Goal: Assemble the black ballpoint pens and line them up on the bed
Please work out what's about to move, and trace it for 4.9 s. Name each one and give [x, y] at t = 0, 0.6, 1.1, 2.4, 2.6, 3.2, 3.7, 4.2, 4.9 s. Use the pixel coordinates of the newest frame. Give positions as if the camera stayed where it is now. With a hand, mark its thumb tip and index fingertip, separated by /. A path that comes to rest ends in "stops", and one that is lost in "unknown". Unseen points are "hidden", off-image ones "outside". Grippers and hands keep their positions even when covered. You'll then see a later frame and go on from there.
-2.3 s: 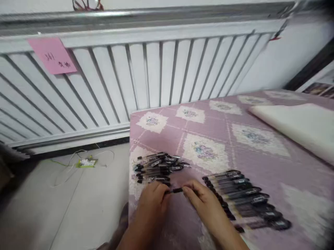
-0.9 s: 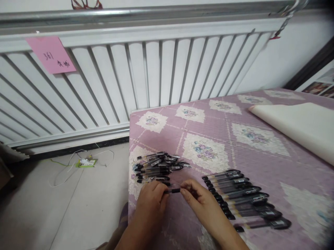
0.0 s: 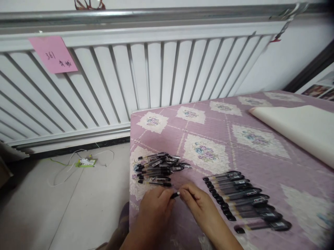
black ballpoint pen: [172, 197] [152, 184] [154, 185] [164, 192] [164, 189] [167, 191] [169, 191] [177, 192] [246, 198]
black pen cap: [164, 181] [163, 181] [165, 181] [177, 191] [179, 190] [182, 190] [183, 192] [191, 189] hidden
left hand: [169, 198]/[174, 194] [153, 186]/[157, 183] [155, 186]/[159, 183] [161, 193]/[168, 186] [161, 194]/[165, 183] [162, 192]/[166, 191] [165, 191]/[168, 192] [169, 196]/[172, 190] [174, 202]/[177, 194]
right hand: [181, 188]/[180, 197] [170, 195]/[163, 180] [169, 195]/[161, 183] [173, 190]/[169, 187] [177, 187]/[174, 186] [177, 187]/[175, 189] [177, 188]/[176, 193] [190, 186]/[189, 184] [267, 186]/[259, 175]

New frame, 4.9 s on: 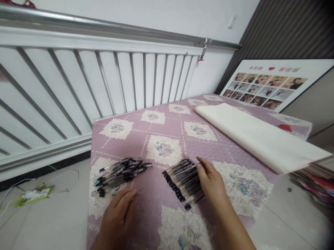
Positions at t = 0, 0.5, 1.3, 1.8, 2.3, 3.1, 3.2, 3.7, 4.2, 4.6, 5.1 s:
black ballpoint pen: [115, 187] [115, 187] [116, 192] [113, 191] [113, 195] [113, 195] [113, 195] [113, 195] [119, 195] [123, 195] [116, 194]
small metal pen tip: hidden hidden hidden hidden hidden hidden hidden hidden [137, 184] [143, 177] [144, 178]
left hand: [132, 202]/[136, 192] [131, 201]/[135, 192] [109, 185]/[114, 180] [114, 188]/[118, 188] [119, 186]/[123, 185] [121, 186]/[122, 188] [121, 187]/[124, 187] [126, 182]/[128, 183] [133, 185]/[136, 186] [136, 195]/[139, 189] [132, 192]/[135, 189]
right hand: [198, 163]/[196, 156] [198, 162]/[196, 156] [186, 161]/[184, 157] [135, 190]/[132, 182] [135, 187]/[135, 189] [136, 186]/[134, 188] [136, 185]/[134, 188] [139, 183]/[135, 183] [135, 184]/[136, 182] [144, 174]/[147, 174] [144, 178]/[143, 176]

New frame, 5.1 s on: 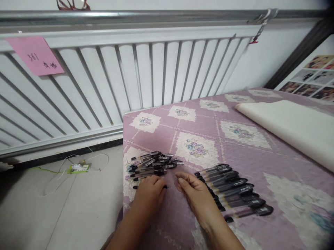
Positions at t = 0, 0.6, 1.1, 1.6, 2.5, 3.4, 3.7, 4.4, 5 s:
black ballpoint pen: [151, 187] [150, 186] [151, 186] [152, 187] [154, 188] [162, 184] stops
small metal pen tip: [177, 177] [173, 182] [170, 185] [170, 186] [172, 188] [180, 184] [180, 184] hidden hidden
right hand: [178, 178]/[176, 175] [174, 182]/[172, 180] [172, 185]/[168, 183] [172, 187]/[168, 185] [171, 190]/[166, 185] [178, 184]/[176, 182] [179, 184]/[177, 186] [179, 183]/[180, 190] [180, 183]/[179, 185]

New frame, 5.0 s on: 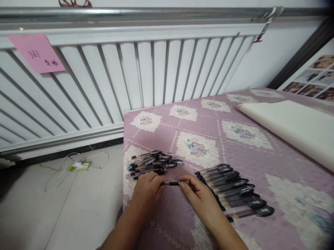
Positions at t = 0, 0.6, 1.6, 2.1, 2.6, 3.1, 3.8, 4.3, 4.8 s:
black ballpoint pen: [163, 183] [162, 183] [154, 179] [154, 179] [154, 180] [161, 181] stops
black pen cap: hidden [177, 162] [178, 162] [181, 171] [182, 171] [184, 172] [177, 173] [173, 175] [173, 177]
left hand: [161, 185]/[164, 183] [160, 184]/[164, 183] [156, 179]/[158, 179] [156, 179]/[158, 179] [157, 181]/[162, 173] [160, 183]/[165, 176] [160, 183]/[165, 177] [160, 184]/[165, 181] [159, 185]/[163, 184]
right hand: [180, 182]/[179, 184] [178, 182]/[179, 189] [176, 176]/[177, 158] [181, 171]/[182, 166] [184, 173]/[180, 166] [187, 167]/[188, 162] [178, 171]/[179, 165] [173, 174]/[172, 172] [172, 177]/[172, 174]

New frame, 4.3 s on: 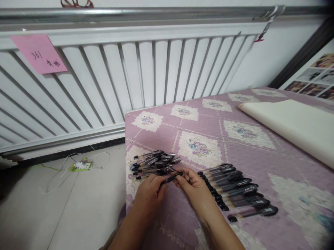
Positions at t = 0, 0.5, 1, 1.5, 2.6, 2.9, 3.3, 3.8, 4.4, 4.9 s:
black ballpoint pen: [164, 182] [164, 183] [169, 186] [198, 198] [247, 204] [244, 203] [244, 204] [244, 204] hidden hidden
black pen cap: [176, 175] [176, 177] [182, 179] [212, 185] [264, 201] [258, 201] [259, 202] [259, 202] hidden hidden
left hand: [163, 184]/[168, 181] [162, 185]/[166, 184] [168, 188]/[173, 185] [180, 199]/[181, 194] [183, 201]/[184, 197] [183, 201]/[184, 196] [183, 202]/[184, 197] [183, 202]/[183, 198] [168, 183]/[171, 178] [156, 179]/[159, 176]
right hand: [176, 174]/[175, 171] [175, 177]/[175, 174] [182, 179]/[179, 173] [215, 179]/[212, 172] [270, 194]/[262, 191] [269, 194]/[262, 192] [278, 198]/[270, 194] [273, 204]/[264, 199] [226, 192]/[218, 186] [175, 185]/[169, 176]

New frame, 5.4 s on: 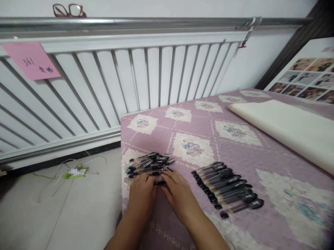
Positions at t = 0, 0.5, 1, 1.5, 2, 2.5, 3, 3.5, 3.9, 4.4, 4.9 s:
small metal pen tip: hidden hidden hidden hidden hidden [172, 177] [171, 178] [168, 182] [167, 184] stops
left hand: [152, 184]/[154, 183] [154, 186]/[156, 186] [154, 189]/[157, 189] [155, 189]/[157, 190] [156, 188]/[159, 188] [156, 186]/[158, 185] [156, 185]/[162, 184] [156, 186]/[161, 183] [156, 188]/[162, 187] stops
right hand: [166, 186]/[160, 175] [168, 179]/[164, 176] [162, 190]/[161, 177] [170, 181]/[165, 176] [173, 180]/[170, 182] [172, 174]/[173, 176] [170, 175]/[171, 177] [167, 180]/[167, 179] [167, 185]/[165, 184] [168, 184]/[165, 182] [168, 185]/[165, 186]

